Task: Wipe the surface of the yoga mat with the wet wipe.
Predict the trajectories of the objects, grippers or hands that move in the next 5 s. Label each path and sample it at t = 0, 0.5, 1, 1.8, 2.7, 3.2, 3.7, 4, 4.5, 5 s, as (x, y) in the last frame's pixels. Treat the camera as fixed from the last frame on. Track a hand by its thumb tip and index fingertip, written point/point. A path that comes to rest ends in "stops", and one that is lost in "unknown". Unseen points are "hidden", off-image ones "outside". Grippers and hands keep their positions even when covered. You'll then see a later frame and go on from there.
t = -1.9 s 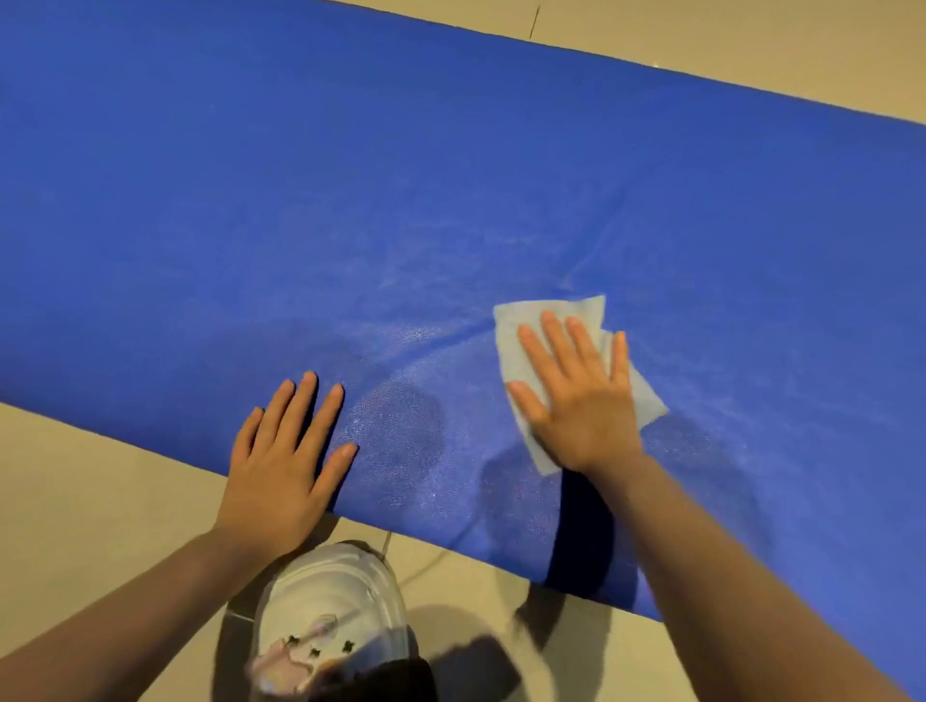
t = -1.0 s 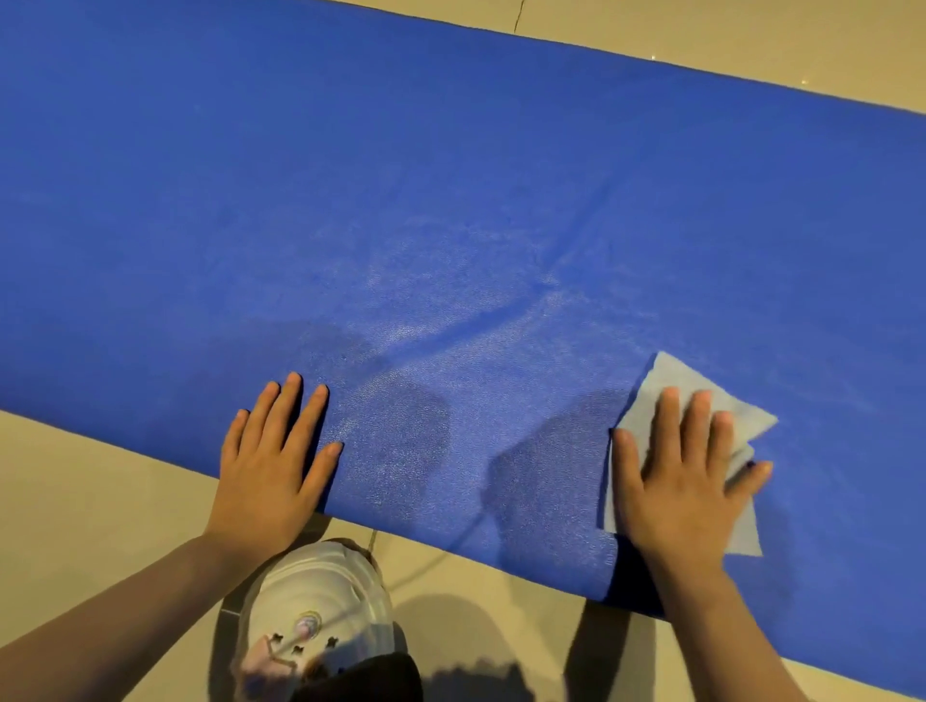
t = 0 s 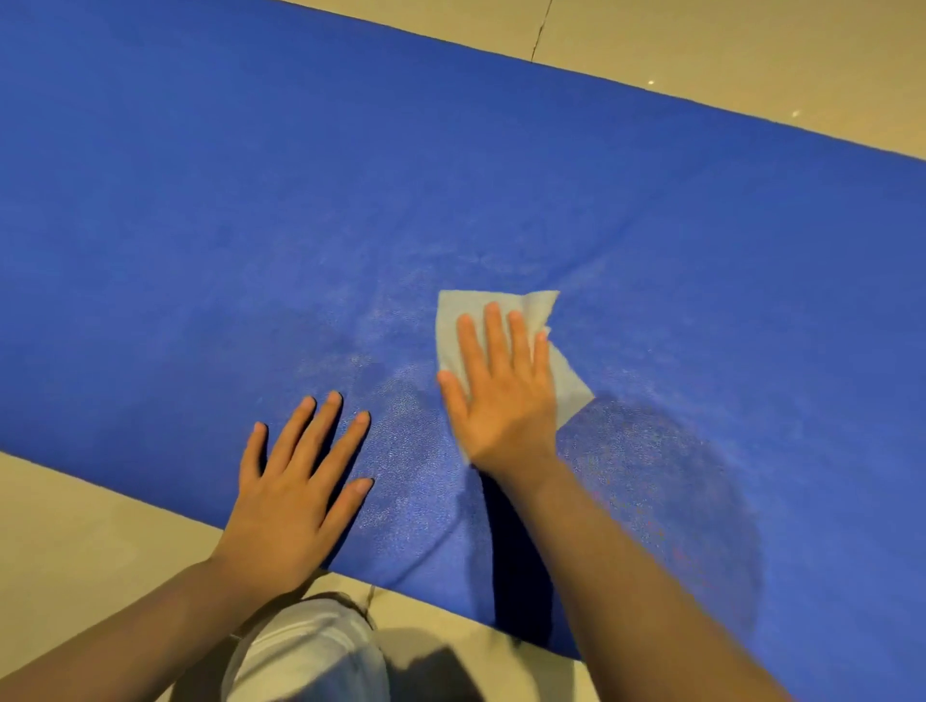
white wet wipe: (509, 371) (744, 558) (652, 603) (680, 556) hidden (914, 677) (856, 650) (699, 470) (867, 418) (808, 433)
blue yoga mat: (434, 304) (434, 304) (434, 304) (434, 304) (545, 214) (574, 340) (607, 342) stops
left hand: (363, 473)/(361, 418) (458, 626)/(474, 508) (453, 522)/(446, 521) (432, 637)/(488, 522) (461, 540)/(530, 440) (578, 665)/(605, 595) (548, 425)/(535, 377) (545, 420)/(532, 373) stops
right hand: (452, 367)/(474, 329) (665, 520)/(703, 483) (570, 669)/(584, 547) (624, 561)/(642, 494) outside outside/(796, 695) (792, 597)/(805, 555) (634, 439)/(646, 395) (839, 367)/(899, 363) (743, 401)/(765, 364)

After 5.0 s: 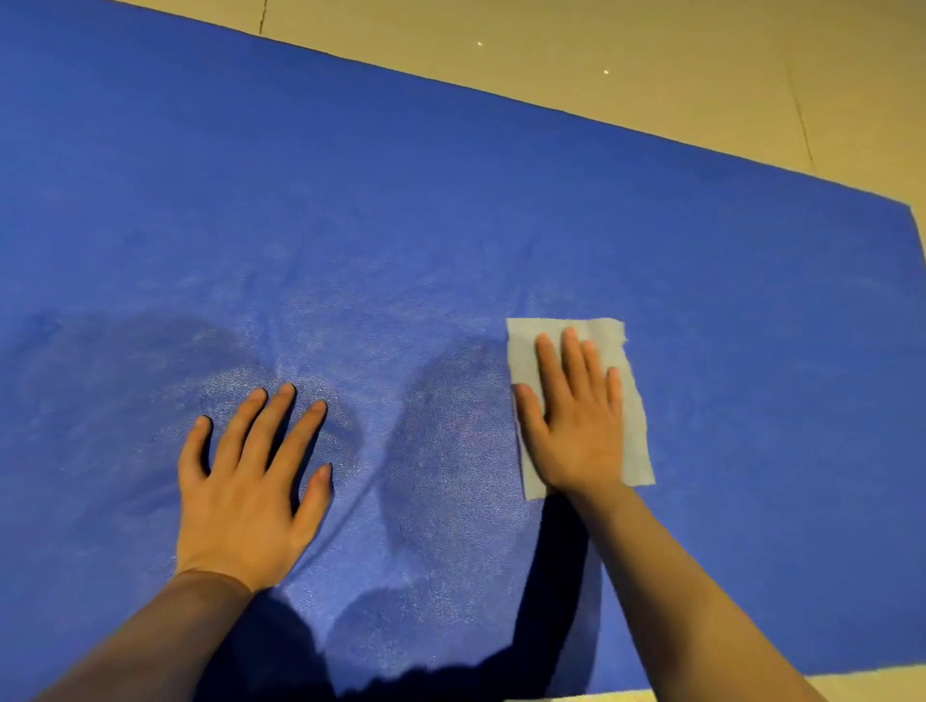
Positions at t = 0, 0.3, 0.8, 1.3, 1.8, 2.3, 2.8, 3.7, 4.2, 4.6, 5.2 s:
white wet wipe: (579, 405) (648, 527) (576, 363) (552, 278) (687, 240) (490, 163) (672, 183) (601, 181) (695, 179) (511, 169) (713, 217)
left hand: (320, 460)/(308, 405) (319, 459)/(306, 407) (329, 399)/(310, 361) (384, 283)/(350, 253) (382, 283)/(345, 253) (382, 283)/(344, 249) (380, 285)/(343, 252) (386, 284)/(348, 251) stops
right hand: (521, 388)/(542, 344) (611, 470)/(650, 456) (518, 349)/(541, 301) (521, 236)/(555, 215) (649, 209)/(682, 192) (442, 161)/(444, 129) (651, 140)/(687, 142) (562, 133)/(606, 118) (665, 144)/(673, 132) (464, 145)/(485, 112) (674, 180)/(713, 177)

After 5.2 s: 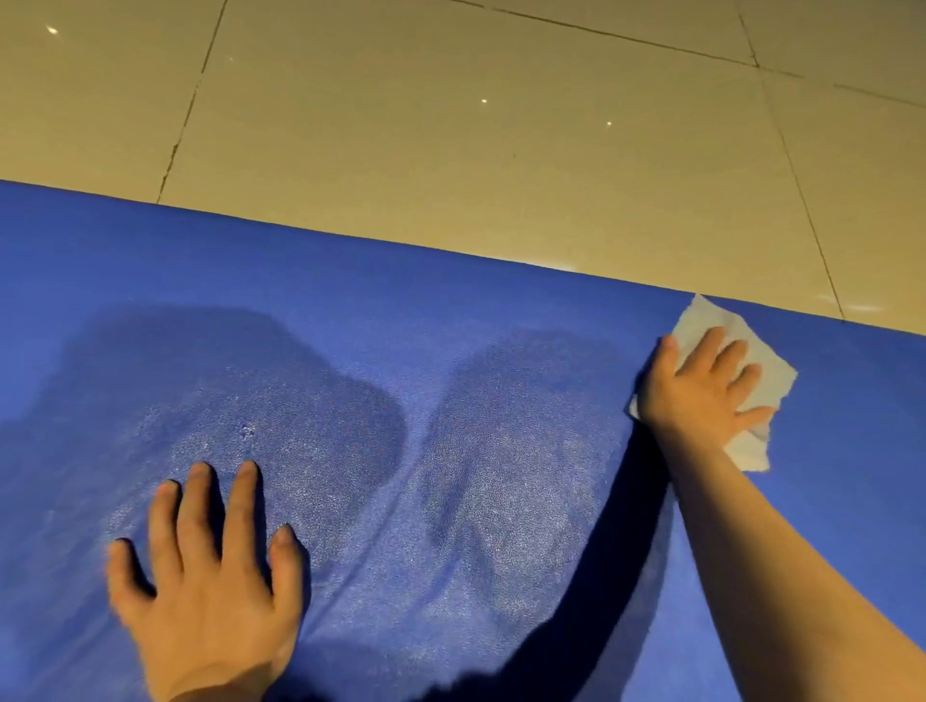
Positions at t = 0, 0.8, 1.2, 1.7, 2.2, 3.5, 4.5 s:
white wet wipe: (716, 385) (735, 355) (702, 345) (733, 349) (729, 377) (398, 473) (445, 550)
right hand: (664, 341)/(714, 330) (702, 314)/(733, 304) (673, 319)/(707, 289) (707, 335)/(752, 301) (680, 339)/(719, 319) (345, 498)/(362, 430) (384, 581)/(407, 505)

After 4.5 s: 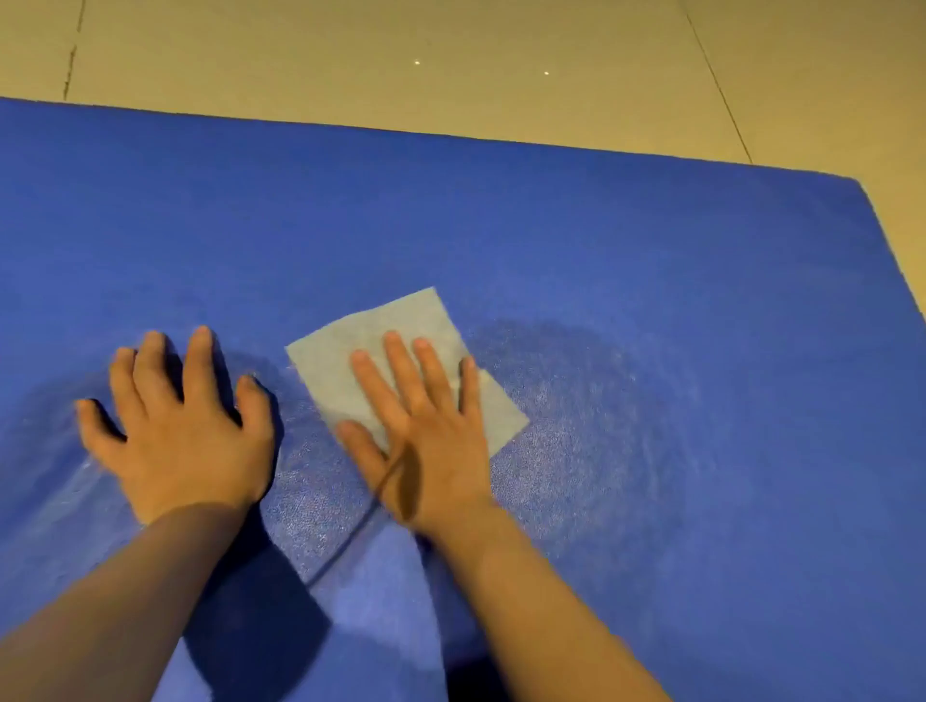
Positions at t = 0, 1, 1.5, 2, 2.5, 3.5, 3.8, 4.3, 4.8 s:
white wet wipe: (408, 394) (587, 411) (502, 513) (803, 533) (467, 643) outside outside (740, 670) (529, 673)
left hand: (242, 383)/(198, 340) (276, 539)/(249, 478) (276, 533)/(247, 472) (279, 534)/(245, 471) (280, 537)/(249, 472) (281, 537)/(250, 469) (283, 535)/(251, 468) (283, 529)/(247, 468) (287, 537)/(254, 472)
right hand: (352, 420)/(368, 363) (530, 410)/(553, 352) (441, 501)/(474, 447) (755, 498)/(802, 475) (397, 686)/(428, 586) (711, 681)/(760, 625) (637, 682)/(686, 658) (699, 643)/(742, 607) (489, 682)/(521, 617)

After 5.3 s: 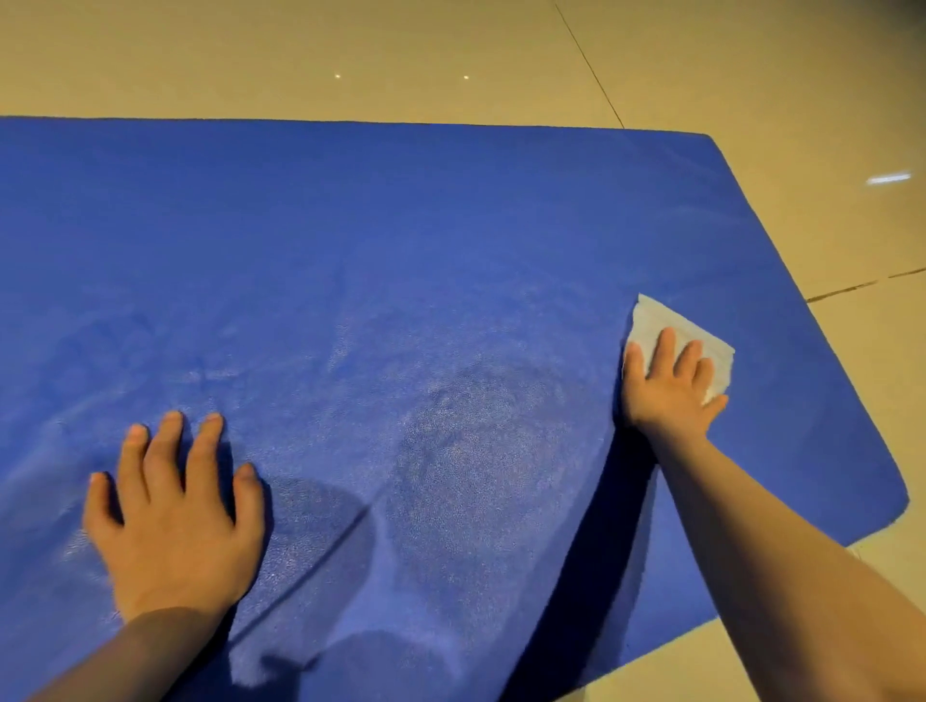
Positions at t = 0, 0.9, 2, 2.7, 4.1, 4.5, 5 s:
white wet wipe: (677, 359) (718, 437) (431, 588) (752, 534) (345, 498) (366, 606) outside
left hand: (239, 469)/(203, 425) (237, 470)/(201, 424) (239, 466)/(199, 420) (238, 465)/(202, 420) (206, 527)/(192, 490) outside outside
right hand: (638, 354)/(671, 339) (677, 425)/(714, 412) (398, 662)/(374, 587) (694, 526)/(723, 498) (289, 559)/(294, 494) (289, 676)/(303, 592) outside

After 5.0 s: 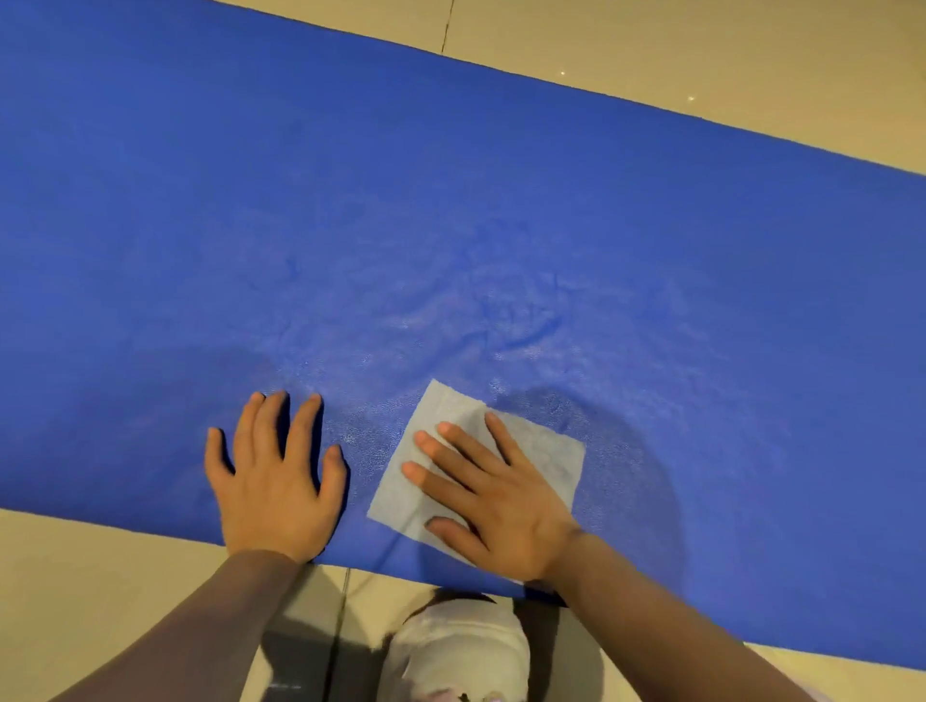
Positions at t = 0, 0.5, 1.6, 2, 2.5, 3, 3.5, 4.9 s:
white wet wipe: (479, 481) (529, 373) (622, 287) (482, 416) (574, 324) (521, 257) (682, 315) (460, 433)
right hand: (432, 516)/(411, 462) (472, 359)/(492, 319) (572, 265)/(600, 233) (424, 436)/(431, 389) (515, 307)/(541, 268) (463, 254)/(483, 210) (629, 297)/(667, 278) (418, 461)/(410, 416)

